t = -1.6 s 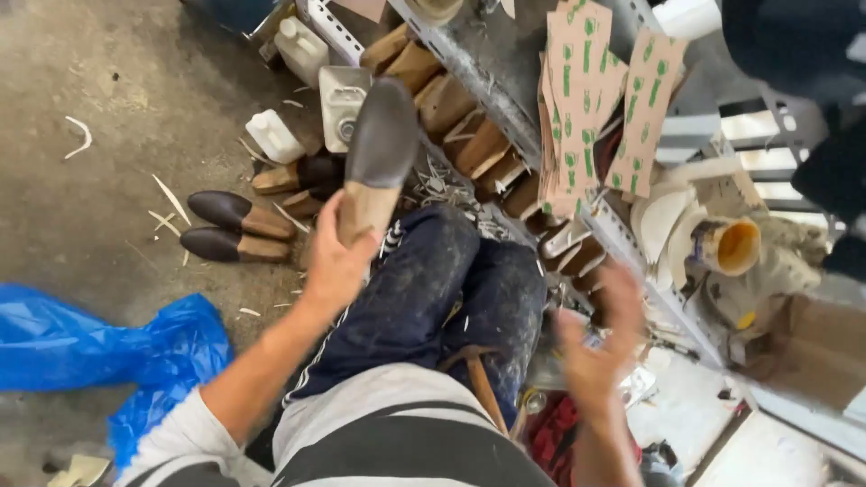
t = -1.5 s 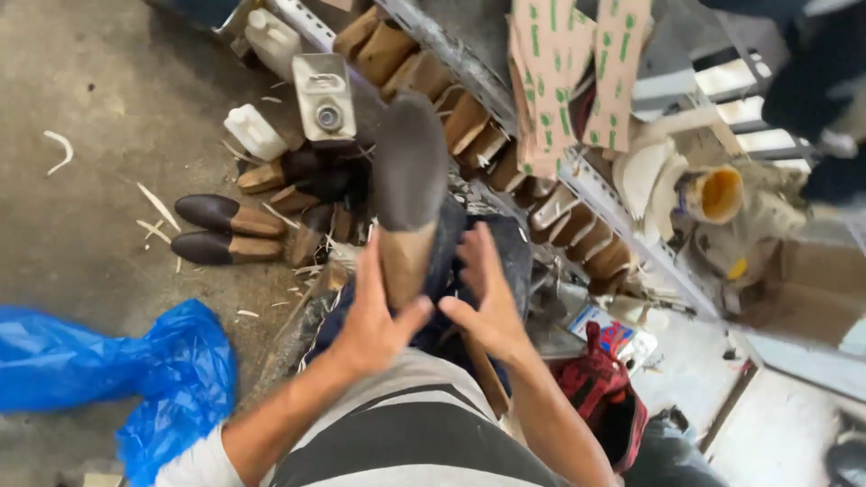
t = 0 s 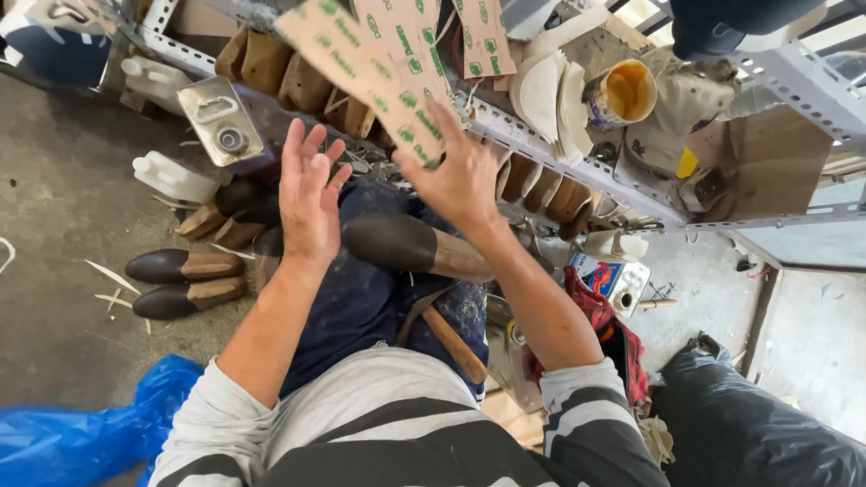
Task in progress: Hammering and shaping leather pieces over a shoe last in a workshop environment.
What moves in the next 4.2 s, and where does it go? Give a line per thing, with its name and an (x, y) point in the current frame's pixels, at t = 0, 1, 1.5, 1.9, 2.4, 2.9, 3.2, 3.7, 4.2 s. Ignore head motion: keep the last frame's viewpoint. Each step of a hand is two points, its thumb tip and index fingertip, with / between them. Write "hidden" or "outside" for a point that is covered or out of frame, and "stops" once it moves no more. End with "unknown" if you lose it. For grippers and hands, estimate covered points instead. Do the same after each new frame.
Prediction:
wooden shoe last with dark toe: (417, 248) (396, 244) (410, 269) (357, 243) (345, 235) (352, 262) (406, 274) (415, 238) hidden
pink insole board with green print: (368, 74) (345, 235) (362, 252) (332, 240) (344, 242) (355, 235) (355, 238) (377, 216) (394, 248)
left hand: (317, 158)/(295, 125) (348, 272)/(370, 191) (423, 327)/(376, 209) (329, 226)/(378, 185) (304, 207)/(359, 174) (323, 271)/(360, 181) (400, 319)/(445, 226) (437, 292)/(434, 232) (394, 245)/(449, 229)
right hand: (391, 156)/(424, 98) (413, 323)/(439, 252) (416, 343)/(461, 284) (477, 312)/(448, 264) (458, 320)/(444, 273) (399, 384)/(426, 306) (446, 383)/(450, 301) (452, 346)/(443, 295) (693, 196)/(688, 190)

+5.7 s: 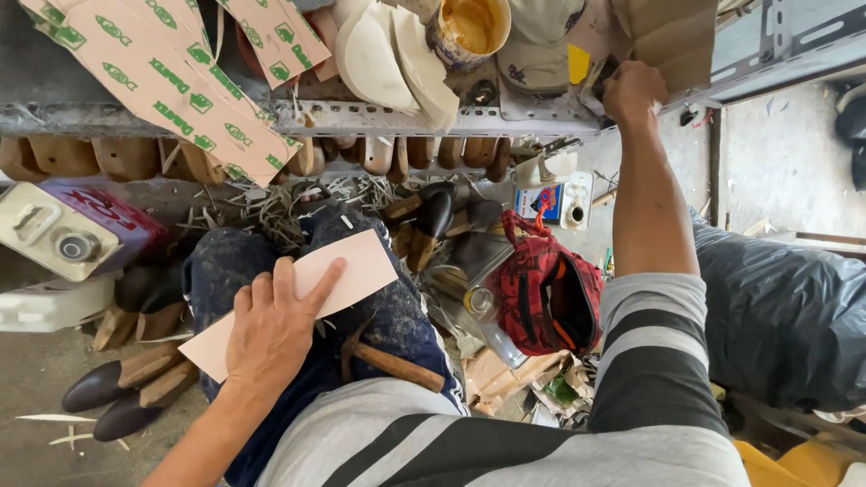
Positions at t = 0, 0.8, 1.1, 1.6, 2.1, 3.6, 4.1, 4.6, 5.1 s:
wooden-handled cobbler's hammer: (386, 361) (386, 361) (386, 361) (386, 361) (386, 361) (386, 361) (386, 361) (371, 360) (436, 304)
small nails: hidden (364, 281) (327, 283) (324, 281) (321, 281) hidden hidden (354, 267) (354, 267)
left hand: (288, 295)/(339, 261) (296, 295)/(325, 253) (290, 297)/(309, 256) (290, 297)/(306, 257) (287, 296)/(307, 256) (279, 299)/(315, 262) (273, 300)/(321, 263) (274, 306)/(325, 270) (292, 299)/(336, 263)
right hand: (611, 85)/(616, 91) (367, 275)/(370, 277) (343, 273)/(341, 272) (329, 283)/(331, 282) (319, 281)/(321, 279) (346, 273)/(349, 275) (353, 263)/(357, 266) (369, 378)/(390, 361) (407, 316)/(401, 295)

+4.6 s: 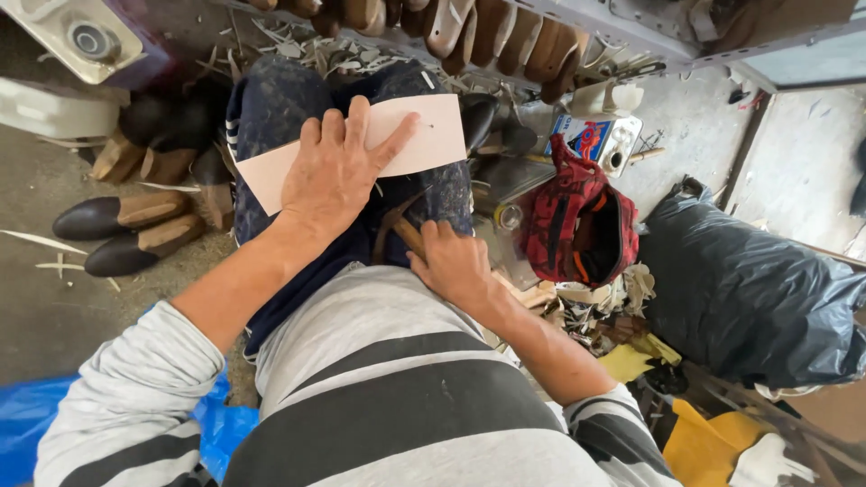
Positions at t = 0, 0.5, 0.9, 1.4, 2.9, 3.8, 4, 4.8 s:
pink insole board with green print: (352, 149) (354, 148) (354, 148) (349, 154) (353, 167) (342, 168) (343, 168) (356, 155)
wooden-handled cobbler's hammer: (413, 239) (518, 183) (482, 160) (462, 140) (370, 132) (395, 129) (441, 177) (416, 211)
left hand: (347, 146)/(418, 114) (356, 149)/(416, 118) (364, 144)/(422, 117) (364, 147)/(395, 117) (293, 184)/(286, 157) (288, 189)/(286, 162) (285, 189)/(287, 161) (297, 183)/(268, 125)
right hand: (409, 255)/(433, 244) (490, 186)/(483, 166) (475, 171)/(472, 153) (428, 143)/(432, 132) (328, 175)/(342, 149) (366, 160)/(359, 150) (423, 192)/(403, 166) (422, 203)/(406, 215)

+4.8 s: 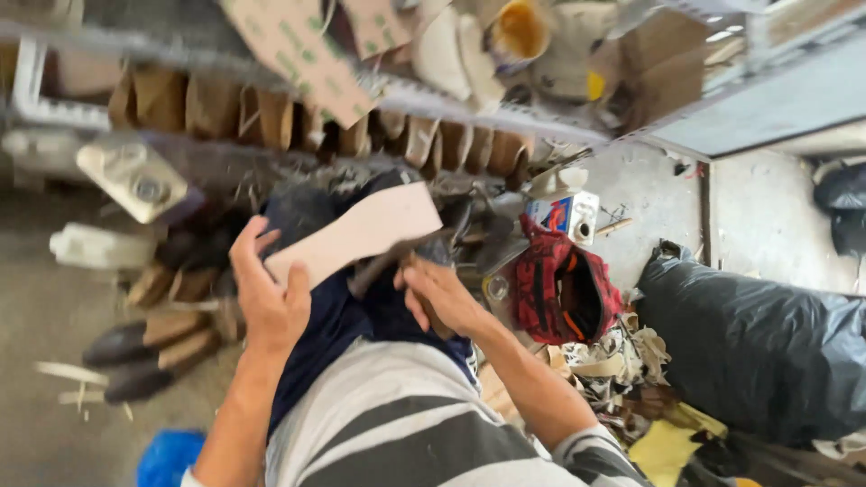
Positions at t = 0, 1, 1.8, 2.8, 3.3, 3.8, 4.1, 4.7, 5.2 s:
wooden shoe last with dark toe: (372, 260) outside hidden hidden hidden hidden hidden hidden hidden
wooden-handled cobbler's hammer: (410, 281) (434, 307) stops
wooden shoe last with black toe: (212, 106) (212, 106) (212, 106) (212, 106) (212, 106) (207, 97) (213, 95) (143, 141) (79, 317)
left hand: (310, 262)/(289, 220) (562, 100)/outside (279, 218)/(264, 184) (196, 127)/(210, 146) (201, 120)/(202, 148) (194, 105)/(191, 120) (222, 107)/(213, 112) (177, 189)/(148, 184) (110, 357)/(95, 366)
right hand: (411, 268)/(400, 282) outside outside (386, 193)/(380, 181) (391, 189)/(384, 179) (385, 184)/(380, 176) (383, 185)/(377, 176) (389, 189)/(379, 175) (380, 193)/(371, 175)

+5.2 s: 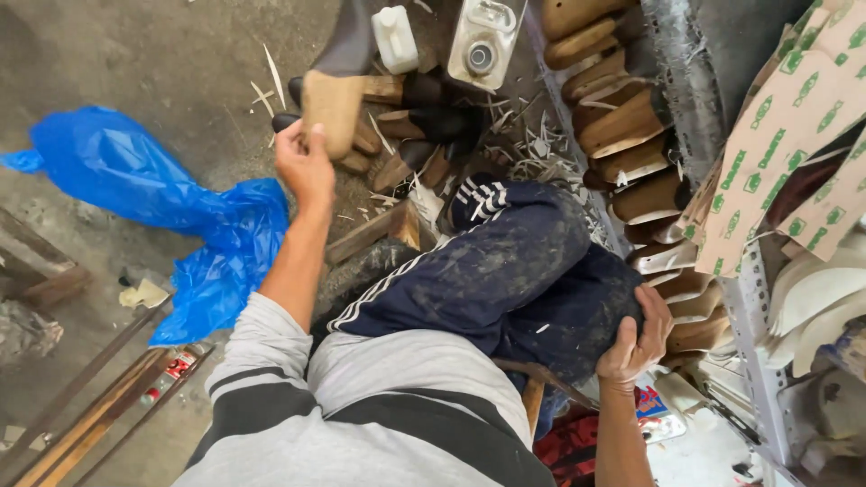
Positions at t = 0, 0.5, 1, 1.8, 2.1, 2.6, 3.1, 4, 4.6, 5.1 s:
wooden shoe last with black toe: (338, 84) (348, 103) (350, 96) stops
yellowish shoe last with black toe: (582, 14) (582, 14) (573, 4) (552, 29) (392, 65) (312, 129) stops
yellow shoe last with brown toe: hidden hidden hidden hidden hidden hidden hidden (540, 257) (603, 335) (574, 308)
pink insole board with green print: (771, 149) (771, 149) (771, 149) (771, 149) (771, 149) (771, 149) (771, 149) (771, 149) outside (501, 242)
left hand: (317, 128)/(303, 120) (359, 131)/(340, 137) (571, 8)/(532, 9) (528, 92)/(507, 46) (401, 125)/(364, 95) (341, 146)/(304, 142) (519, 97)/(528, 69) (528, 235)/(542, 228) (566, 314)/(574, 288) (502, 254)/(560, 196)
right hand: (631, 320)/(639, 290) (635, 315)/(640, 288) (634, 303)/(636, 280) (638, 312)/(638, 287) (632, 314)/(637, 288) (620, 314)/(628, 287) (627, 314)/(631, 288) (758, 282)/(784, 272) (739, 289)/(807, 271) (546, 346)/(596, 318)

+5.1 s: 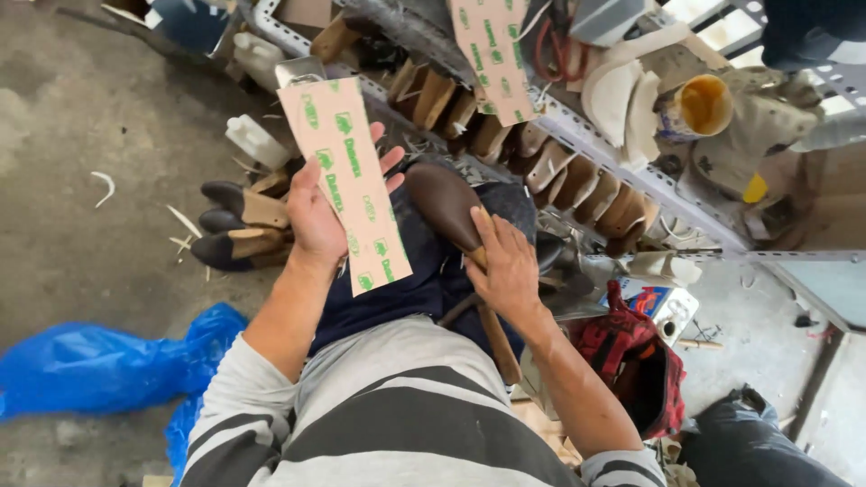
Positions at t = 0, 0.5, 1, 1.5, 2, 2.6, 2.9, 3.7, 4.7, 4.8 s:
yellow shoe last with brown toe: (453, 214) (456, 223) (457, 264) (446, 260) (401, 211) (403, 207) (405, 206) (450, 252) hidden hidden
pink insole board with green print: (345, 183) (403, 208) (410, 226) (398, 220) (411, 218) (412, 214) (414, 207) (401, 209) (445, 214) (441, 215)
left hand: (319, 166)/(339, 116) (400, 223)/(427, 144) (469, 300)/(461, 158) (455, 275)/(465, 169) (367, 156)/(408, 136) (367, 157)/(403, 135) (375, 177)/(407, 134) (441, 277)/(490, 201) (448, 215)/(505, 206) (446, 212)/(500, 206)
right hand: (464, 261)/(473, 210) (449, 309)/(495, 243) (448, 335)/(508, 279) (446, 343)/(499, 274) (481, 309)/(477, 260) (467, 308)/(473, 274) (472, 332)/(473, 268) (472, 363)/(492, 292) (698, 202)/(698, 194) (747, 204)/(737, 197)

